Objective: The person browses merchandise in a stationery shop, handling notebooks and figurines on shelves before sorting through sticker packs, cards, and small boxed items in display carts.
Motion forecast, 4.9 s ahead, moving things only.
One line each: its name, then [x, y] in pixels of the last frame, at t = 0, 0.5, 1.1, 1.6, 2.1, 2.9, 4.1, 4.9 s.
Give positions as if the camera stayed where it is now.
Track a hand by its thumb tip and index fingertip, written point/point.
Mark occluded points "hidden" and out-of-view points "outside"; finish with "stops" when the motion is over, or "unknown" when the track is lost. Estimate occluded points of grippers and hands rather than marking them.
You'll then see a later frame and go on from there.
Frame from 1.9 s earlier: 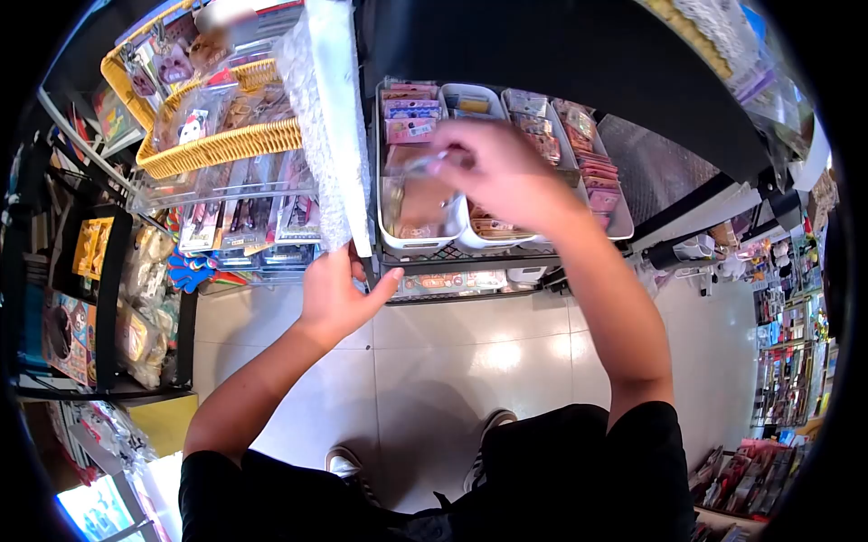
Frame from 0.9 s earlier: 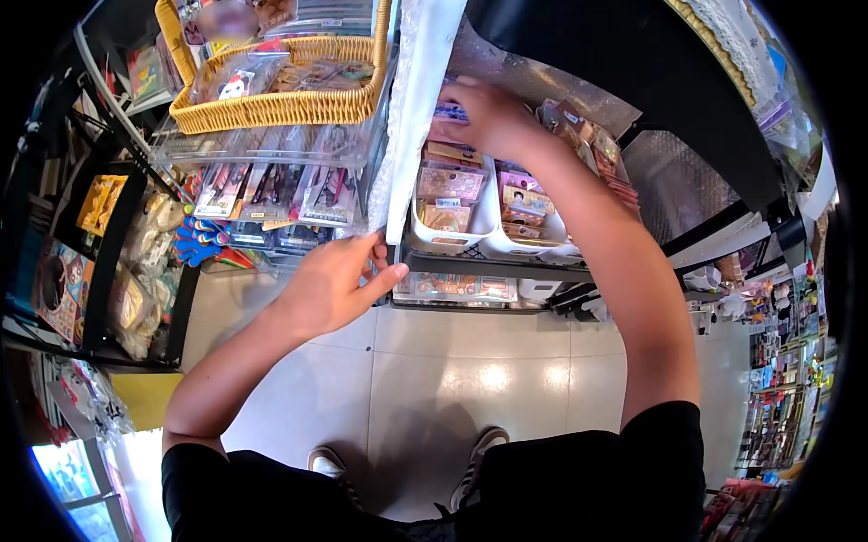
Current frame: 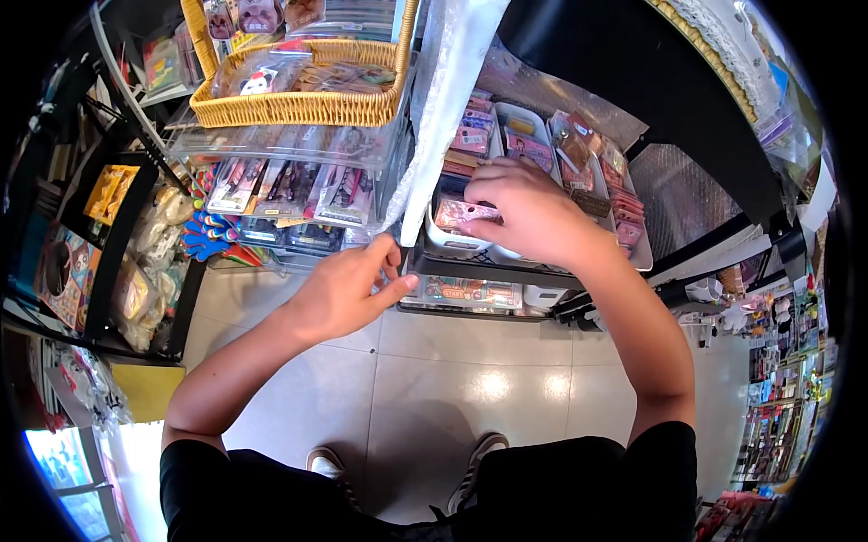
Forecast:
brown mini notebook keychain in clear packet: [575, 146] [575, 146] [573, 137] [483, 143] [474, 141] stops
pink cartoon card pack: [464, 213] [466, 204] [464, 191] stops
small clear trinket packet: [613, 157] [613, 157] [613, 157] [613, 157] [620, 151] [632, 142] [637, 255] [632, 257]
left hand: [412, 282]/[390, 267] [412, 292]/[393, 277] [410, 300]/[391, 283] [405, 299]/[388, 282] [402, 299]/[385, 283] [383, 300]/[369, 287] [376, 306]/[364, 305] [378, 299]/[369, 296]
right hand: [473, 227]/[480, 207] [474, 217]/[475, 195] [568, 162]/[576, 133] [506, 158]/[493, 127] [535, 130]/[520, 123] [621, 154]/[631, 133] [632, 243]/[629, 237] [597, 161]/[616, 161]

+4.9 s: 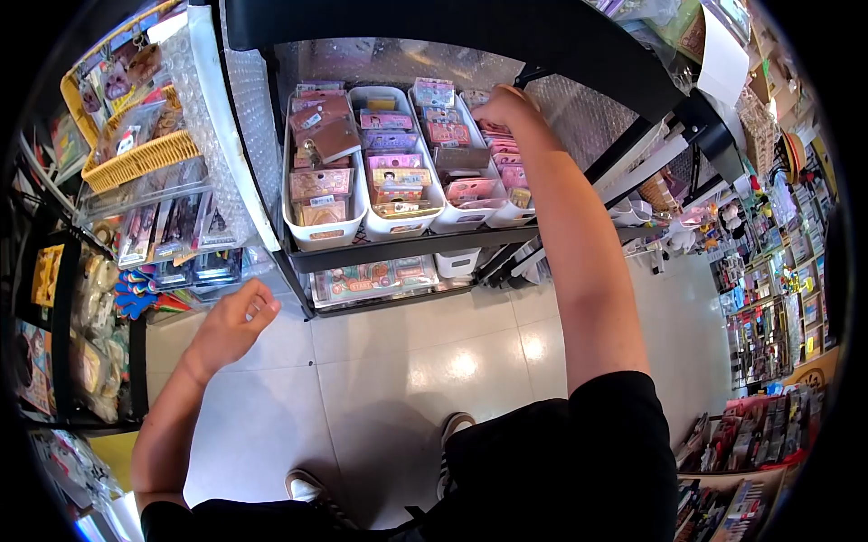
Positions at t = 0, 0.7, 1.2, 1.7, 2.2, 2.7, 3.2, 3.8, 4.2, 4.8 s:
small pink packet: [488, 117] [531, 170] [526, 188] [518, 181] [513, 181] [520, 183] hidden hidden hidden hidden
left hand: [273, 309]/[266, 308] [274, 310]/[267, 310] [281, 289]/[266, 286] [282, 284]/[267, 283] [279, 294]/[264, 295] [276, 299]/[262, 300] [276, 308]/[262, 308] [278, 308]/[264, 307] [290, 301]/[273, 303] [283, 305]/[269, 306]
right hand: [472, 115]/[496, 111] [525, 173]/[544, 153] [529, 190]/[534, 177] [519, 196]/[518, 176] [520, 201]/[517, 182] [522, 199]/[521, 186] [472, 157]/[477, 147] [378, 126]/[405, 126] [301, 142]/[330, 127] [314, 131]/[342, 104]

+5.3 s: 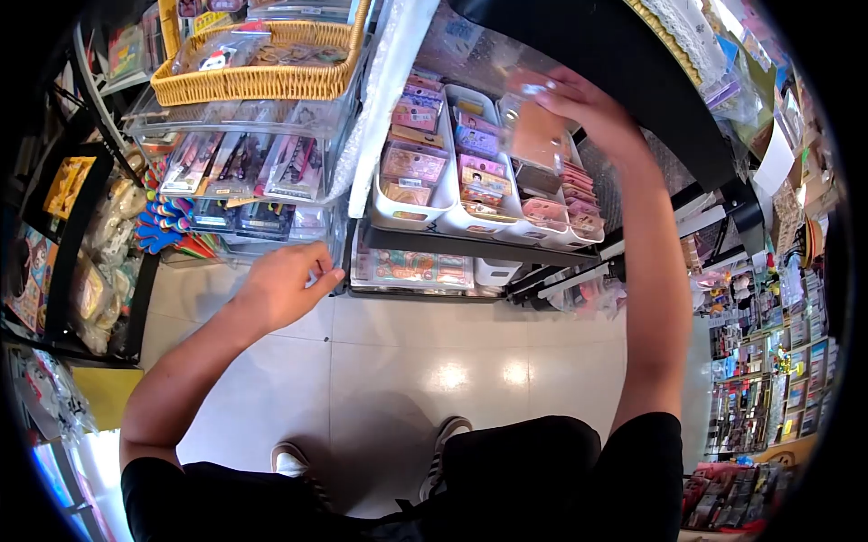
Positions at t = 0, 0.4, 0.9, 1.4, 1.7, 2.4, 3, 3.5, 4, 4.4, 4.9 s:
brown mini notebook keychain in clear packet: [536, 131] [549, 172] [547, 186] [539, 193] [533, 191] [540, 188] [540, 178] hidden hidden hidden hidden
left hand: [338, 276]/[321, 274] [340, 281]/[323, 278] [340, 279]/[322, 275] [339, 280]/[321, 279] [334, 279]/[318, 276] [337, 283]/[320, 280] [333, 283]/[318, 278] [331, 285]/[318, 279] [311, 303]/[311, 294] [313, 307]/[313, 301] [313, 309]/[312, 303]
right hand: [538, 101]/[537, 84] [558, 163]/[563, 157] [559, 185]/[573, 180] [543, 199]/[547, 190] [542, 194]/[542, 188] [546, 210]/[542, 167] [543, 193]/[546, 175] [437, 325]/[436, 322] [450, 308]/[451, 299] [443, 311]/[445, 291] [448, 301]/[456, 301]

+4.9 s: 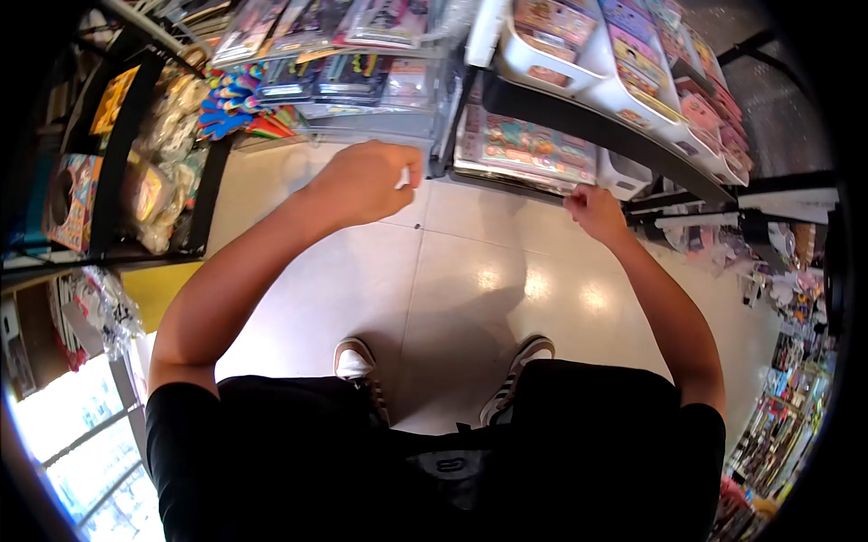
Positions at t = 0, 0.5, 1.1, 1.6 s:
stack of colorful sticker sheets: [526, 148] [537, 156] [547, 165] [566, 171]
left hand: [406, 188]/[405, 180] [503, 178]/[482, 130] [500, 161]/[486, 140] [480, 242]/[479, 238]
right hand: [564, 204]/[572, 206] [572, 171]/[580, 186] [560, 178]/[569, 193] [619, 259]/[613, 274]

